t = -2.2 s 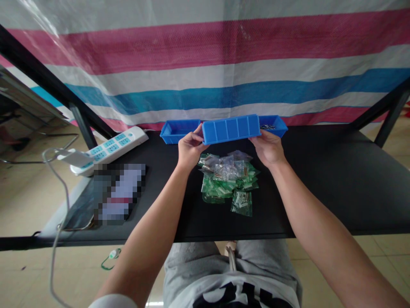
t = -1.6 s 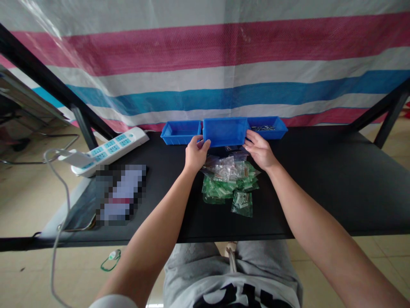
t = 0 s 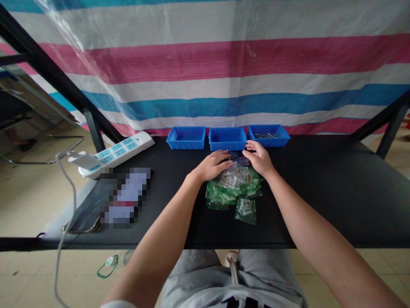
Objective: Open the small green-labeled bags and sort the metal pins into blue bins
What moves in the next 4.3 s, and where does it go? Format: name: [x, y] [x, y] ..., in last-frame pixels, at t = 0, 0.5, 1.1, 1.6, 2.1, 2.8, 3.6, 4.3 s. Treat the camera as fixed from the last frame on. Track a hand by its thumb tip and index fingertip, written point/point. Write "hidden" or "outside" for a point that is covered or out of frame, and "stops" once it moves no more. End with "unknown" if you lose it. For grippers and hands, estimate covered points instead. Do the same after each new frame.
blue plastic bin: [268, 135] [268, 135] [268, 135] [270, 139] [268, 137] [264, 135] [256, 138] [241, 151]
bunch of metal pins: [266, 135] [266, 135] [266, 135] [266, 135] [265, 136] [264, 137] [256, 139] [237, 154]
left hand: [231, 163]/[233, 159] [232, 163]/[234, 157] [206, 148]/[202, 138] [201, 151]/[191, 138] [206, 154]/[195, 137] [222, 159]/[219, 158] [242, 178]/[239, 166] [215, 154]/[211, 159]
right hand: [243, 151]/[244, 141] [243, 152]/[240, 142] [266, 149]/[273, 135] [282, 140]/[290, 137] unknown

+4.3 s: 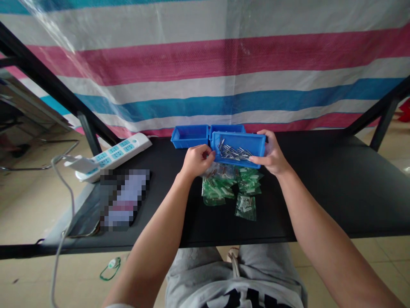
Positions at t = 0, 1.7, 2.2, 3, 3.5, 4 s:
blue plastic bin: [238, 149] [236, 140] [259, 137] [287, 135] [264, 134] [263, 132]
bunch of metal pins: [234, 152] [232, 177] stops
left hand: [213, 153]/[209, 158] [208, 148]/[204, 143] [206, 149]/[204, 146] [201, 151]/[195, 137] [206, 150]/[204, 139] [218, 153]/[213, 138]
right hand: [251, 159]/[260, 135] [242, 152]/[254, 137] unknown

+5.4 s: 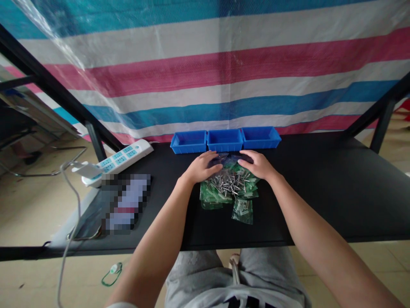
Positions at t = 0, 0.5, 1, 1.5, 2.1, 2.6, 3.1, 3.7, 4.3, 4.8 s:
pile of small green and clear bags: [228, 185] [229, 186] [228, 182] [228, 182] [229, 182] [228, 184] [225, 177] [225, 176] [224, 179] [223, 182]
bunch of metal pins: [228, 182] [228, 181] [228, 174] [226, 169] [228, 168] hidden hidden hidden hidden hidden
left hand: [222, 166]/[219, 154] [225, 169]/[220, 154] [232, 188]/[231, 163] [221, 163]/[217, 154] [206, 164]/[205, 154] [224, 205]/[226, 163] [223, 173]/[224, 167] [223, 174]/[226, 162] [203, 159]/[199, 152] [206, 163]/[203, 154]
right hand: [240, 160]/[239, 153] [236, 187]/[231, 154] [231, 193]/[224, 159] [231, 168]/[231, 158] [242, 159]/[242, 154] [240, 203]/[228, 163] [233, 169]/[232, 158] [234, 162]/[237, 151] [254, 206]/[245, 156] [244, 213]/[240, 160]

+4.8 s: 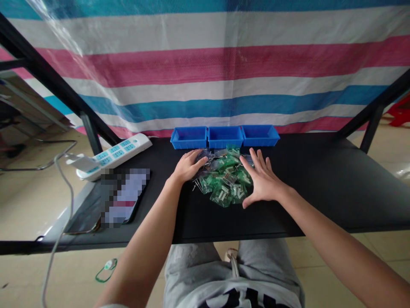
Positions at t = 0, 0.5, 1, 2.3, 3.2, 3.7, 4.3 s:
pile of small green and clear bags: [224, 177] [221, 170] [218, 170] [226, 174] [228, 172] [228, 176] [225, 178]
left hand: [206, 158]/[203, 150] [223, 183]/[217, 151] [223, 177]/[241, 160] [216, 166]/[221, 153] [230, 226]/[238, 175] [235, 197]/[235, 162] [235, 165]/[230, 153]
right hand: [243, 208]/[240, 157] [218, 188]/[220, 152] [224, 180]/[227, 144] [240, 163]/[235, 152] [236, 163]/[237, 152] [237, 159]/[239, 150] [243, 158]/[238, 153]

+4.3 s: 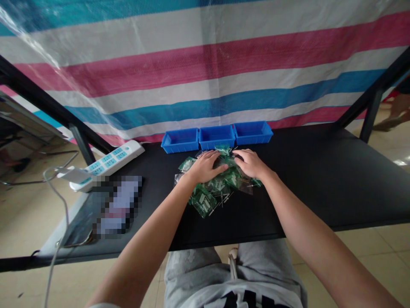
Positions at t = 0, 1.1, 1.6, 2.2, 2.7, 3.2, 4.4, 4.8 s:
small clear bag: hidden [217, 151] [213, 154] [214, 156] [190, 135] [187, 140] stops
left hand: [227, 166]/[222, 153] [206, 153]/[208, 147] [215, 159]/[218, 156] [217, 167]/[215, 151] [199, 150]/[193, 138] [190, 149]/[179, 136] [189, 151]/[186, 142] [200, 159]/[199, 156]
right hand: [236, 158]/[231, 153] [222, 150]/[226, 147] [222, 152]/[225, 152] [222, 152]/[223, 153] [225, 151]/[227, 142] [225, 154]/[226, 147] [248, 144]/[251, 133] [236, 153]/[230, 148]

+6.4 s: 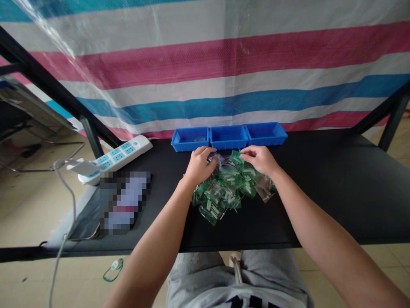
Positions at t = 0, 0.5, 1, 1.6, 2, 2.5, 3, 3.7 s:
small green bag: [236, 157] [229, 156] [230, 154] [235, 151] [251, 143] [267, 134] stops
left hand: [215, 157]/[217, 151] [223, 158]/[225, 155] [223, 157]/[223, 151] [224, 154]/[221, 146] [209, 152]/[208, 149] [207, 155]/[208, 153] [210, 160]/[209, 157] [212, 157]/[216, 157]
right hand: [240, 156]/[240, 154] [234, 157]/[237, 156] [235, 158]/[235, 153] [245, 150]/[242, 153] [264, 141]/[265, 132] [253, 147]/[251, 144] [249, 154]/[243, 154] [247, 151]/[244, 149]

